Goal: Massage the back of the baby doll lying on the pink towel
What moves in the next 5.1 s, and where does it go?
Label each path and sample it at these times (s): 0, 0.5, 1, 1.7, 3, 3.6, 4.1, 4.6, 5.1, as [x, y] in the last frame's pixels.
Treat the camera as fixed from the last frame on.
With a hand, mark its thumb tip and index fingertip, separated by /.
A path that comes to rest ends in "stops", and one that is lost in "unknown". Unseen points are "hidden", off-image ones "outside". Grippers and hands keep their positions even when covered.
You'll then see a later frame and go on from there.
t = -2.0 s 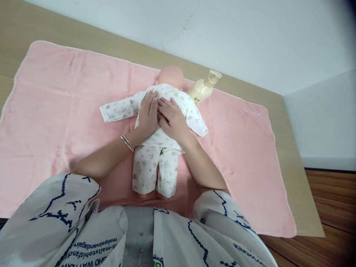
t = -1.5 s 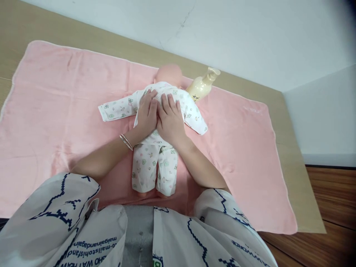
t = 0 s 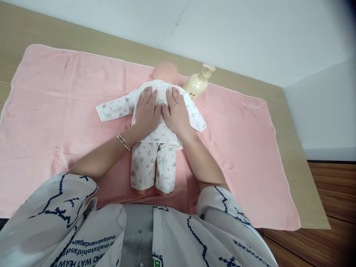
left hand: [160, 104]/[159, 92] [158, 108]/[160, 100] [158, 110]/[163, 106] [158, 109]/[161, 105] [163, 107]/[162, 94] [158, 109]/[162, 101] [160, 108]/[164, 103] [162, 109]/[163, 99] [163, 107]/[161, 98]
right hand: [163, 105]/[166, 92] [164, 110]/[168, 99] [164, 109]/[165, 99] [165, 108]/[165, 100] [166, 105]/[167, 90] [165, 110]/[167, 99] [165, 106]/[163, 96] [164, 105]/[163, 92] [169, 105]/[167, 94]

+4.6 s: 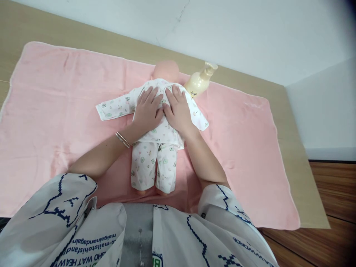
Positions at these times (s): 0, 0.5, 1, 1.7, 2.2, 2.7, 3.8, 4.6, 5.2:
left hand: [162, 108]/[163, 97] [163, 106]/[161, 97] [162, 106]/[165, 102] [162, 104]/[163, 95] [161, 105]/[160, 91] [160, 107]/[162, 100] [162, 107]/[163, 98] [159, 107]/[163, 94] [157, 106]/[161, 94]
right hand: [164, 104]/[164, 90] [169, 104]/[167, 93] [167, 107]/[165, 96] [164, 103]/[167, 89] [164, 101]/[168, 88] [168, 107]/[165, 98] [165, 103]/[164, 96] [166, 101]/[166, 91] [165, 101]/[165, 90]

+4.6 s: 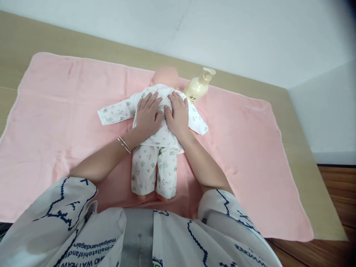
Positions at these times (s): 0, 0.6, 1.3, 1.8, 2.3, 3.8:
left hand: [159, 112]/[163, 100] [157, 111]/[161, 99] [155, 111]/[155, 95] [156, 110]/[155, 97] [156, 109]/[156, 99] [155, 110]/[158, 102]
right hand: [166, 106]/[166, 96] [165, 106]/[165, 96] [163, 110]/[163, 93] [161, 112]/[159, 97] [160, 112]/[158, 101] [160, 112]/[157, 101]

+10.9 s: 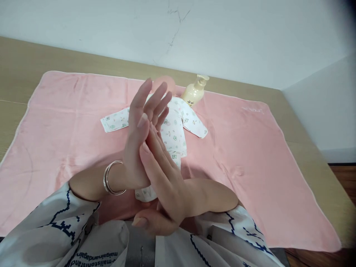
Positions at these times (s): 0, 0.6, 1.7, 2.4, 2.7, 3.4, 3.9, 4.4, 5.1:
baby doll in white patterned pajamas: [169, 132] [169, 132] [159, 133] stops
left hand: [141, 102]/[163, 76] [180, 117]/[197, 130] [153, 100]/[156, 99] [160, 109]/[160, 105] [159, 112]/[156, 103] [160, 115]/[160, 109] [160, 116]/[162, 114] [159, 115]/[161, 108] [162, 112]/[164, 107]
right hand: [123, 222]/[140, 146] [156, 126]/[158, 88] [159, 116]/[156, 105] [165, 105]/[166, 97] [165, 108]/[169, 102] [166, 115]/[168, 105] [166, 115]/[167, 106] [165, 113]/[166, 101] [166, 112]/[165, 100]

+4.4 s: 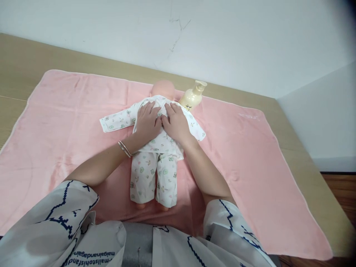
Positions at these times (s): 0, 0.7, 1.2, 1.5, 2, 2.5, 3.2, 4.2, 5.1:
right hand: [164, 116]/[165, 104] [165, 115]/[164, 103] [165, 113]/[163, 112] [164, 113]/[167, 106] [163, 114]/[167, 104] [164, 114]/[166, 102] [163, 114]/[166, 103] [163, 116]/[164, 107] [163, 120]/[165, 110]

